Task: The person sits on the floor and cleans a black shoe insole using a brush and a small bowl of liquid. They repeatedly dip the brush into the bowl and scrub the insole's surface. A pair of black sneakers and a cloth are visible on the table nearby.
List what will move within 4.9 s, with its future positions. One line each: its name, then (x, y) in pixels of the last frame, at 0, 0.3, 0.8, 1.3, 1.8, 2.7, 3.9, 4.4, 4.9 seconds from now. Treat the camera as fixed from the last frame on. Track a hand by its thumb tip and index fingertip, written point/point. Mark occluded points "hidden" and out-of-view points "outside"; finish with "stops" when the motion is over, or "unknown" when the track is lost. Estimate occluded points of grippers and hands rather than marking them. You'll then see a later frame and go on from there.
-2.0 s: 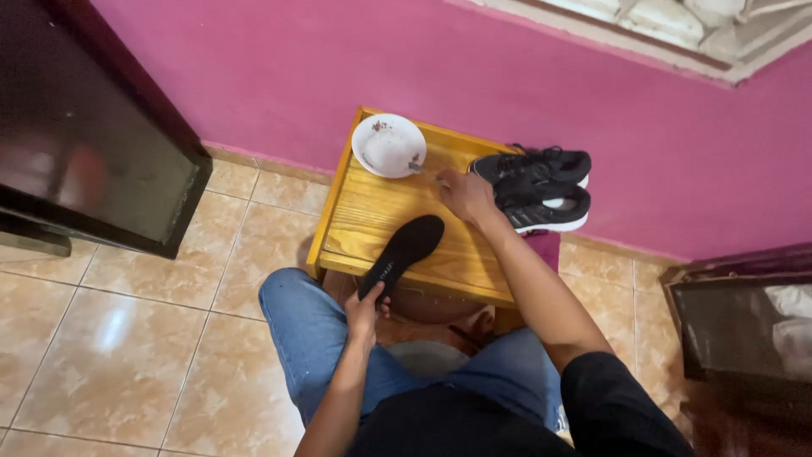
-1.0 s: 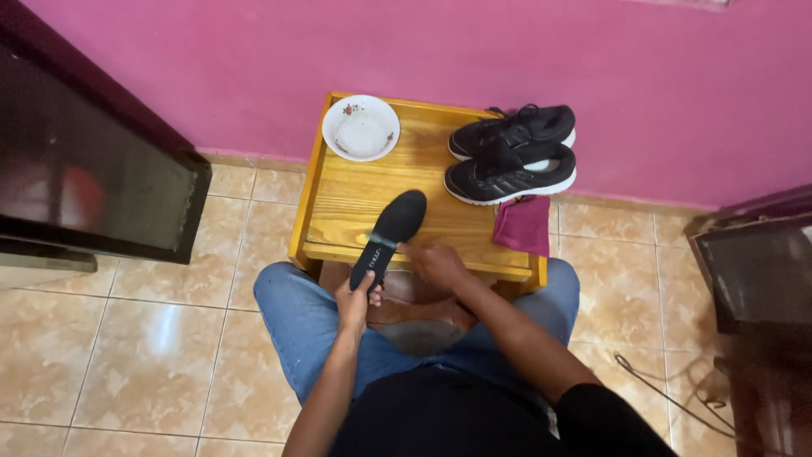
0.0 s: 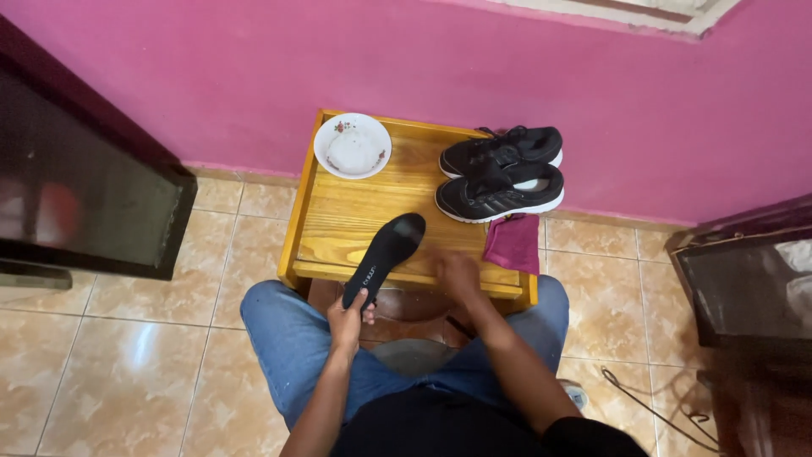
toothbrush with teal head: (428, 248) (433, 235) (433, 240) (427, 252) (411, 267) (438, 245) (415, 250) (427, 237) (422, 247)
right hand: (436, 260)/(431, 258) (439, 249)/(432, 245) (444, 255)/(434, 244) (433, 264)/(422, 250) (426, 280)/(412, 265) (447, 265)/(438, 254) (421, 263)/(410, 250) (436, 250)/(426, 237) (435, 257)/(422, 243)

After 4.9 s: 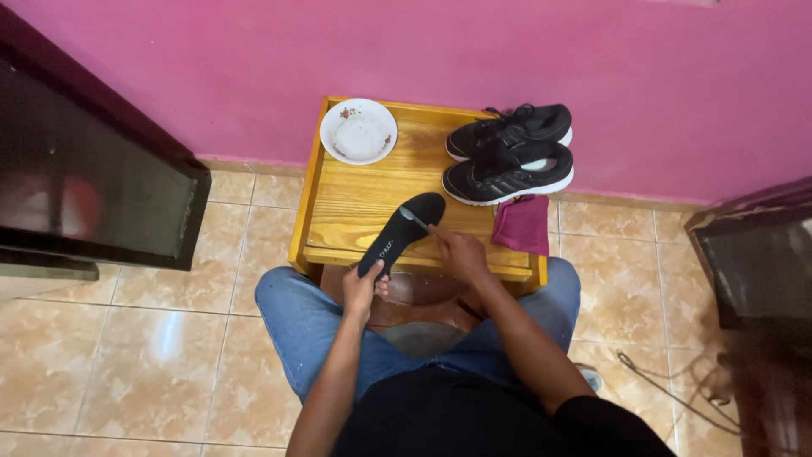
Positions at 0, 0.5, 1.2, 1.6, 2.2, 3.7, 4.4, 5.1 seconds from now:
toothbrush with teal head: (429, 230) (402, 255) (419, 232) (393, 262) (396, 260) (414, 242) (388, 265) (412, 234)
left hand: (382, 262)/(382, 270) (370, 260)/(374, 270) (370, 258)/(376, 274) (368, 261)/(373, 273) stops
right hand: (441, 240)/(428, 226) (414, 269)/(403, 261) (431, 246)/(419, 231) (403, 273)/(398, 272) (407, 269)/(402, 270) (427, 257)/(427, 257) (402, 276)/(399, 280) (421, 247)/(410, 234)

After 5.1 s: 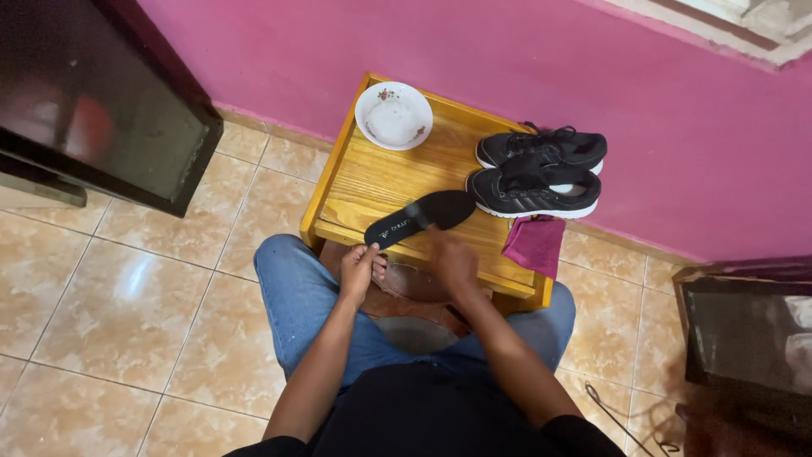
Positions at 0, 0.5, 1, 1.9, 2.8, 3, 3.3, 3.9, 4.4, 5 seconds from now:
toothbrush with teal head: (430, 230) (403, 238) (403, 240) (393, 254) (397, 253) (397, 254) (406, 246) (416, 236) (425, 235) (407, 247)
right hand: (437, 244)/(428, 229) (414, 252)/(407, 246) (416, 256)/(408, 245) (404, 267)/(399, 264) (408, 265)/(403, 265) (408, 266)/(401, 261) (419, 260)/(415, 262) (429, 254)/(424, 253) (435, 250)/(435, 253) (419, 259)/(412, 258)

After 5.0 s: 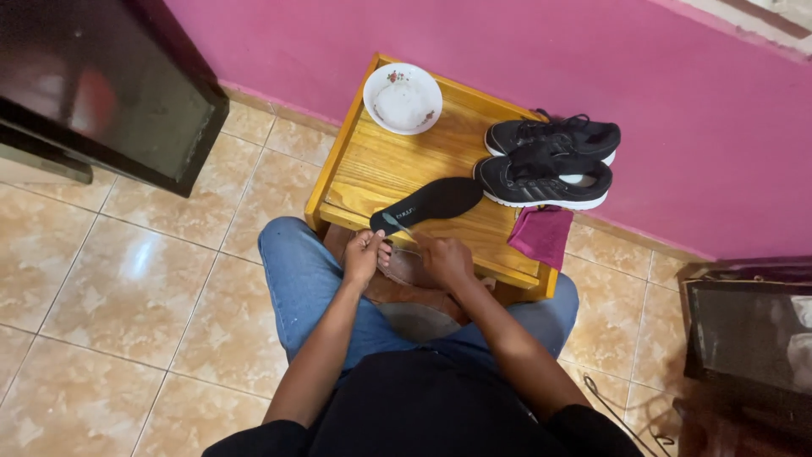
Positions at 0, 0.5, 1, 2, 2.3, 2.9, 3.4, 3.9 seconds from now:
toothbrush with teal head: (411, 234) (413, 235) (423, 226) (415, 228) (430, 221) (441, 216) (420, 228) (446, 215)
right hand: (423, 246)/(416, 245) (423, 249)/(423, 251) (434, 247)/(435, 243) (425, 246)/(427, 248) (441, 239)/(439, 240) (448, 234)/(441, 218) (427, 243)/(423, 239) (452, 238)/(446, 224)

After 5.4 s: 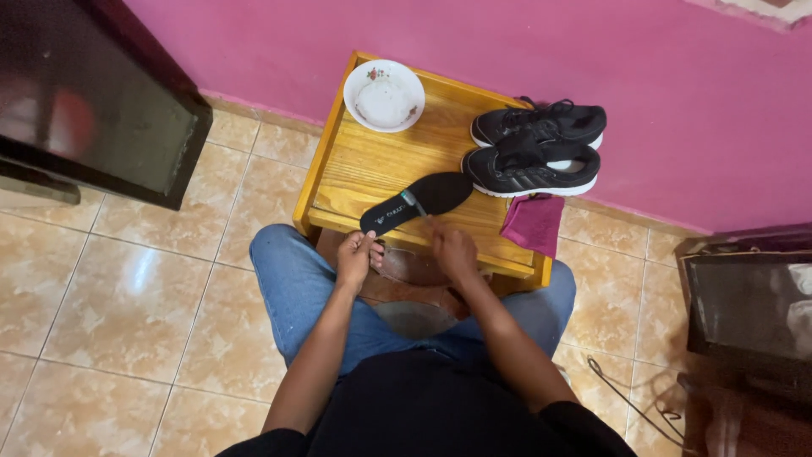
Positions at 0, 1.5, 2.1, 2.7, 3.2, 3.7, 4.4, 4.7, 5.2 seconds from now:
black shoe insole: (417, 201) (415, 202) (414, 202) (415, 203) (415, 203) (415, 201) (397, 188) (402, 190) (405, 191)
toothbrush with teal head: (425, 217) (413, 230) (392, 239) (400, 227) (398, 237) (398, 239) (397, 241) (400, 238) (442, 199)
right hand: (435, 236)/(430, 234) (426, 247)/(424, 242) (403, 254)/(395, 245) (418, 240)/(413, 242) (408, 248)/(404, 248) (407, 251)/(400, 246) (412, 255)/(407, 253) (410, 250)/(413, 249) (450, 214)/(444, 211)

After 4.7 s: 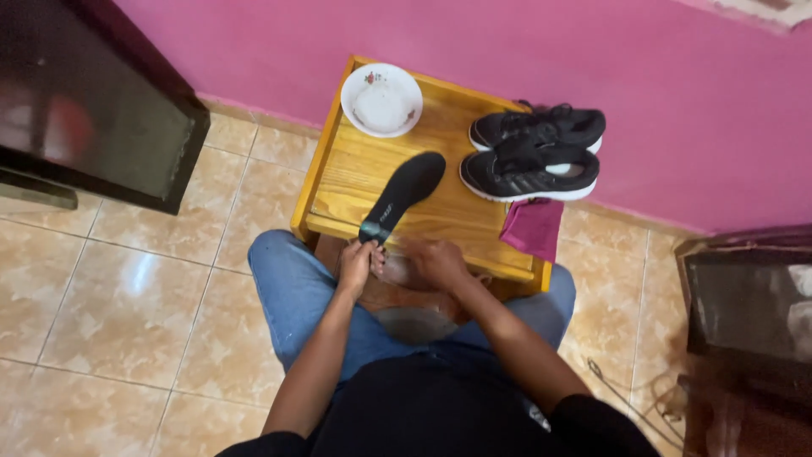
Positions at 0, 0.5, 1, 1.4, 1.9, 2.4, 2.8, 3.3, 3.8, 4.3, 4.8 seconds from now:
black shoe insole: (401, 194) (404, 195) (406, 207) stops
toothbrush with teal head: (400, 242) (441, 203) (447, 204) (460, 204) (454, 207) (432, 213) (441, 207) (432, 214) (422, 222) (413, 233) (399, 241)
right hand: (410, 254)/(412, 253) (449, 218)/(444, 215) (447, 222)/(450, 224) (465, 225)/(459, 208) (454, 223)/(453, 214) (439, 229)/(430, 212) (444, 222)/(440, 208) (432, 231)/(426, 213) (428, 238)/(424, 234) (418, 249)/(420, 244) (409, 251)/(405, 251)

